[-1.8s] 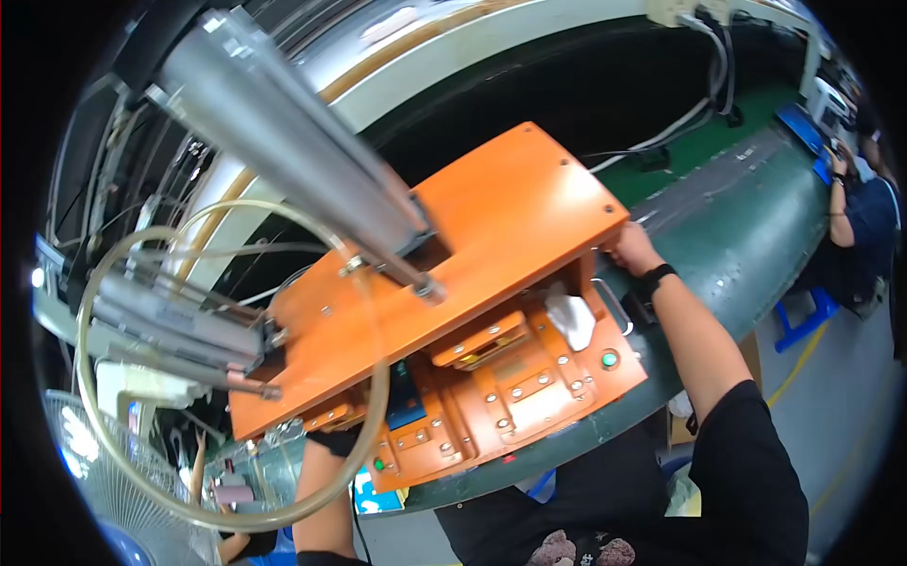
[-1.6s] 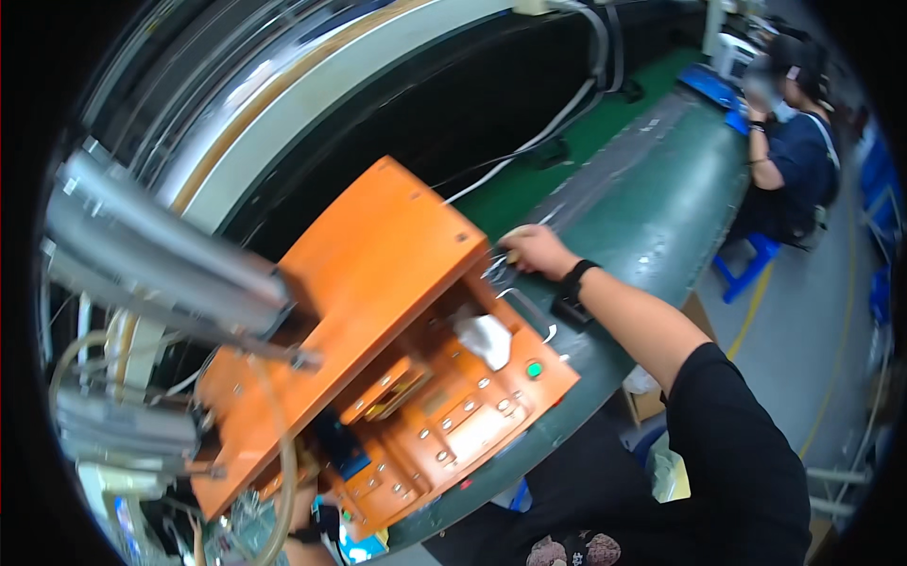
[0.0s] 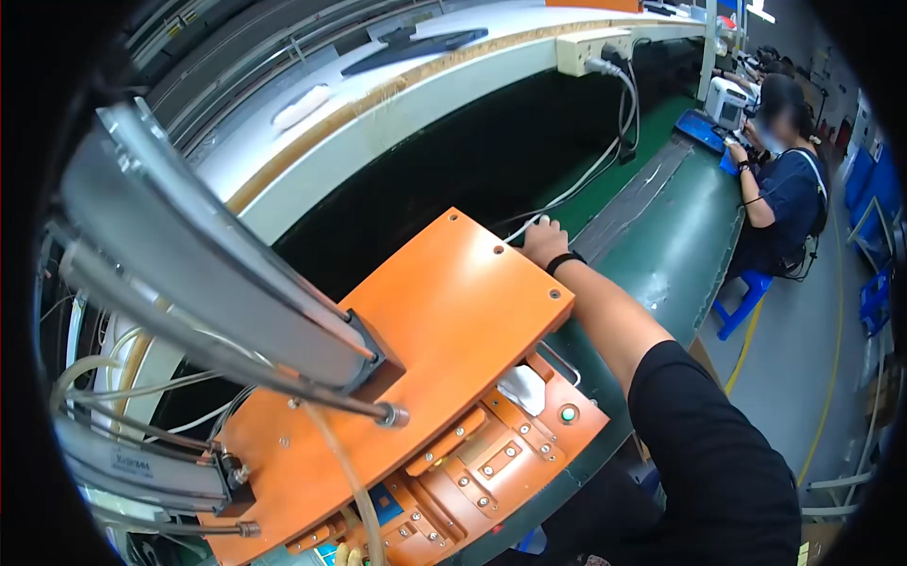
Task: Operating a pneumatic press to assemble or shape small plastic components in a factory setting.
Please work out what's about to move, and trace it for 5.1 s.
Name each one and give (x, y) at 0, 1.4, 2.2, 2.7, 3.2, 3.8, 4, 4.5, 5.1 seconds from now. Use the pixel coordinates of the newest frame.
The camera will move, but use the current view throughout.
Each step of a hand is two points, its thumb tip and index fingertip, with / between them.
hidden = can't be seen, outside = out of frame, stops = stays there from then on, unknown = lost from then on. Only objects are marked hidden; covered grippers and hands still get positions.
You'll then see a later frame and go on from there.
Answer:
black plastic housing with handle: (536, 228) (396, 547) (386, 539) (386, 539) (386, 539) (386, 539) (375, 530) (626, 433) (529, 282)
blue adhesive faceplate: hidden outside outside outside outside outside outside (385, 564) (363, 503)
left hand: (367, 561)/(360, 551) outside/(400, 547) outside/(366, 562) outside outside outside outside (338, 508)/(324, 492) (316, 460)/(299, 440)
right hand: (508, 252)/(532, 233) (493, 558)/(455, 555) (541, 559)/(523, 550) outside outside outside (426, 559)/(400, 558) (725, 361)/(702, 360) (532, 269)/(531, 275)

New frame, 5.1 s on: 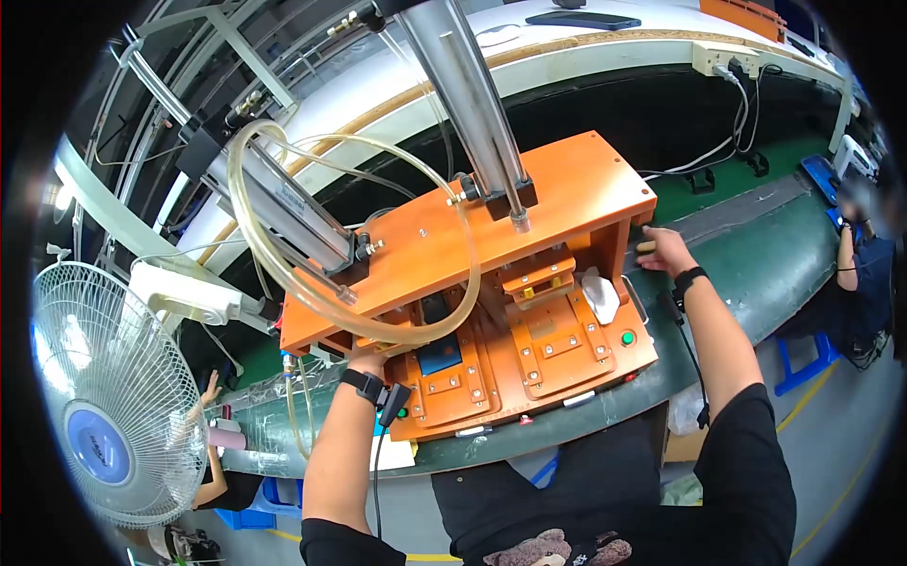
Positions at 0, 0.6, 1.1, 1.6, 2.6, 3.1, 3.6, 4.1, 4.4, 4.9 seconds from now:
black plastic housing with handle: hidden hidden hidden hidden (685, 207) (658, 371) (459, 405) (447, 369) (441, 374) (441, 374)
left hand: (407, 307)/(401, 286) (389, 325)/(391, 306) (399, 350)/(397, 330) (424, 396)/(423, 380) (413, 423)/(408, 398) (481, 476)/(460, 440) (472, 474)/(464, 436) (444, 408)/(443, 365) (449, 418)/(427, 368) (394, 429)/(382, 406)
right hand: (647, 229)/(644, 236) (644, 235)/(643, 246) (644, 230)/(642, 246) (650, 233)/(648, 247) (695, 208)/(691, 219) (684, 470)/(629, 420) (517, 453)/(480, 437) (564, 458)/(554, 444) (541, 464)/(530, 449) (523, 473)/(512, 457)

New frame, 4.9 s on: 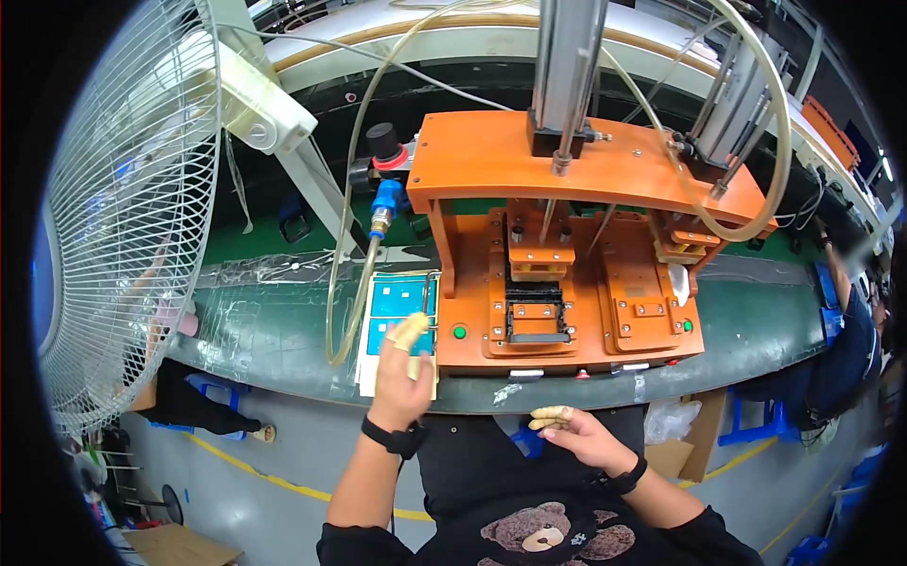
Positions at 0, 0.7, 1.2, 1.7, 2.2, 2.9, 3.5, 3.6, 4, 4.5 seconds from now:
left hand: (425, 355)/(422, 323) (439, 356)/(427, 335) (397, 307)/(382, 281) (396, 254)/(388, 248) (385, 261)/(378, 249) (298, 363)/(295, 352) (308, 356)/(277, 338) (308, 353)/(277, 336) (338, 358)/(329, 343) (333, 363)/(329, 352)
right hand: (546, 433)/(535, 415) (457, 439)/(446, 407) (500, 430)/(490, 413) (492, 430)/(484, 412) (494, 426)/(486, 407) (495, 420)/(488, 404) (492, 421)/(486, 404) (492, 421)/(486, 404) (493, 422)/(487, 406) (542, 365)/(546, 333)

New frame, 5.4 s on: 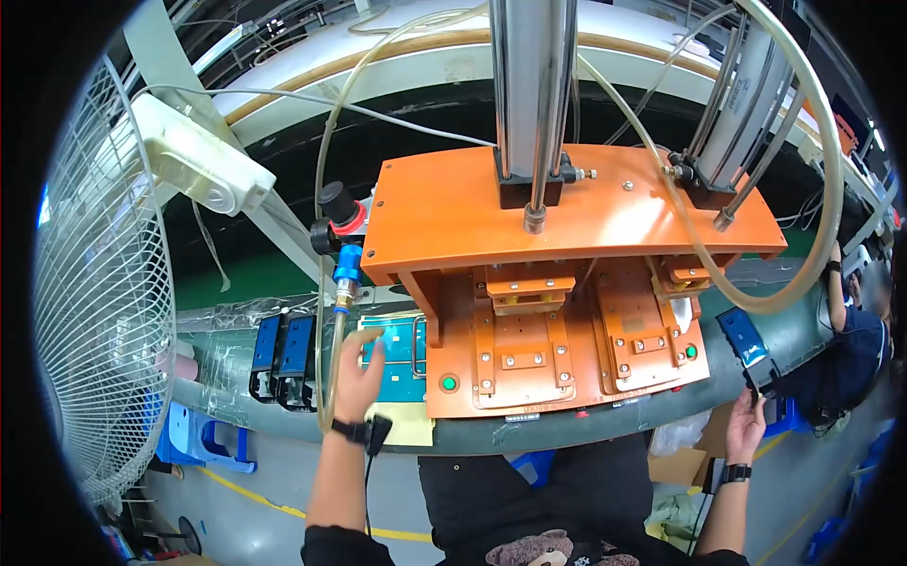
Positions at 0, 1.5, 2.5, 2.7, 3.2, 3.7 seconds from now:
black plastic housing with handle: (748, 354) (710, 337) stops
blue adhesive faceplate: (398, 382) (398, 382) (398, 382) (398, 382) (395, 405) (389, 420)
blue adhesive faceplate: (395, 341) (395, 341) (395, 341) (395, 341) (398, 365) (388, 379)
pale yellow backing sheet: (398, 385) (398, 385) (398, 385) (390, 387) (394, 407) (390, 421)
left hand: (381, 344)/(380, 331) (325, 368)/(324, 380) (421, 449)/(408, 425) (413, 443)/(411, 433) (419, 468)/(412, 461) (417, 442)/(410, 430)
right hand: (762, 399)/(757, 390) (718, 355)/(710, 367) (716, 400)/(706, 401) (607, 443)/(594, 446) (421, 446)/(416, 449) (423, 456)/(419, 448)

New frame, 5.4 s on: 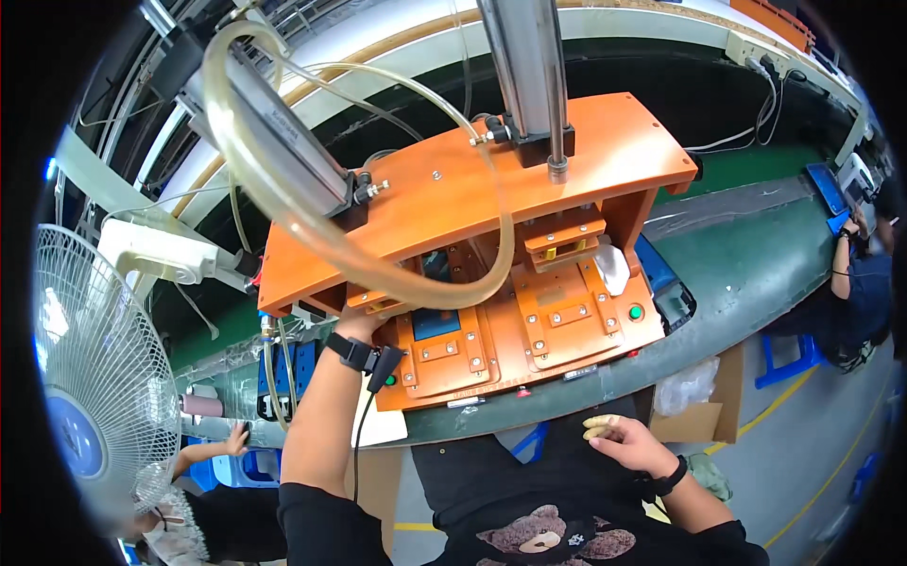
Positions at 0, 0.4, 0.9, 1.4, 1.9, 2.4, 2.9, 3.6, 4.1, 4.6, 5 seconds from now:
black plastic housing with handle: hidden hidden hidden hidden (768, 265) (521, 436) (444, 352) (435, 341) stops
blue adhesive faceplate: (435, 308) (416, 313) (431, 311) (431, 311) (431, 311) (431, 311) hidden hidden hidden hidden hidden
pale yellow backing sheet: (380, 422) (380, 422) (380, 422) (380, 422) (380, 422) (380, 422) (380, 422) (380, 422) (380, 422) (356, 386) (347, 389)
left hand: (401, 274)/(400, 242) (375, 294)/(375, 267) (406, 453)/(399, 438) (412, 467)/(412, 458) (350, 490)/(346, 482) (513, 553)/(498, 509) (442, 408)/(438, 358) (438, 405)/(417, 330) (407, 436)/(377, 403) (378, 424)/(375, 416) (353, 426)/(347, 417)
right hand: (592, 443)/(586, 426) (711, 312)/(687, 317) (574, 191)/(579, 185) (675, 177)/(675, 176) (783, 331)/(776, 320) (520, 511)/(494, 479) (503, 446)/(490, 426) (521, 465)/(514, 448) (502, 474)/(498, 458) (422, 461)/(419, 455) (395, 429)/(397, 436)

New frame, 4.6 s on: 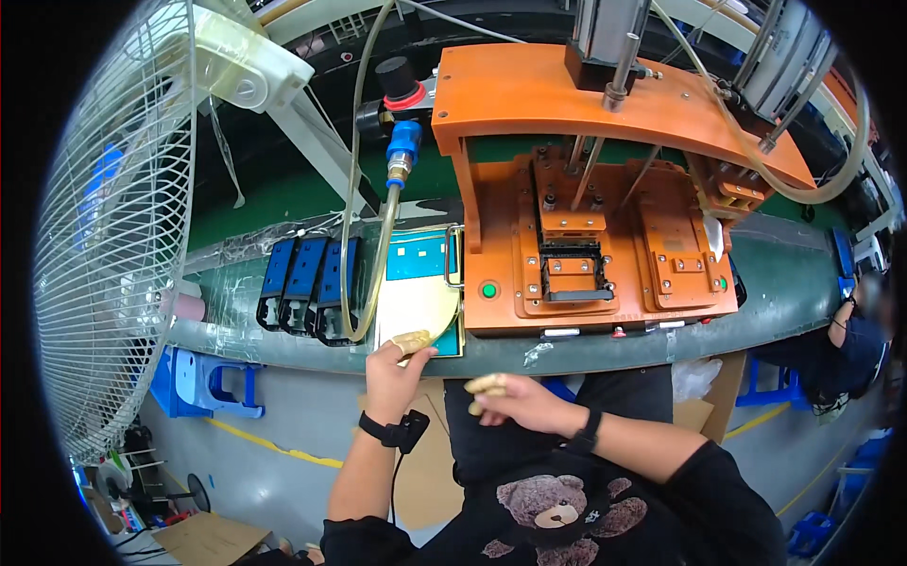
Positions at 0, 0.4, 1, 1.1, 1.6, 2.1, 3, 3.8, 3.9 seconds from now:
black plastic housing with handle: (574, 267) (574, 267) (574, 267) (574, 267) (574, 267) (574, 267) (574, 233) (749, 275) (744, 271)
blue adhesive faceplate: (418, 259) (416, 264) (425, 356) (425, 368) (467, 397) (537, 407) (562, 406) (493, 229) (493, 229)
pale yellow backing sheet: (417, 299) (410, 299) (443, 400) (448, 402) (567, 398) (717, 396) hidden hidden hidden
left hand: (427, 350)/(426, 339) (399, 348)/(394, 335) (477, 461)/(469, 447) (475, 442)/(451, 415) (411, 413)/(418, 397) (496, 393)/(497, 387) (528, 405)/(537, 391) (490, 192)/(495, 176) unknown
right hand: (479, 400)/(468, 393) (446, 358)/(442, 367) (463, 389)/(453, 381) (467, 401)/(455, 389) (591, 405)/(586, 393) (721, 409)/(719, 402) (589, 316)/(590, 283) (766, 321)/(759, 320) (761, 317)/(752, 318)

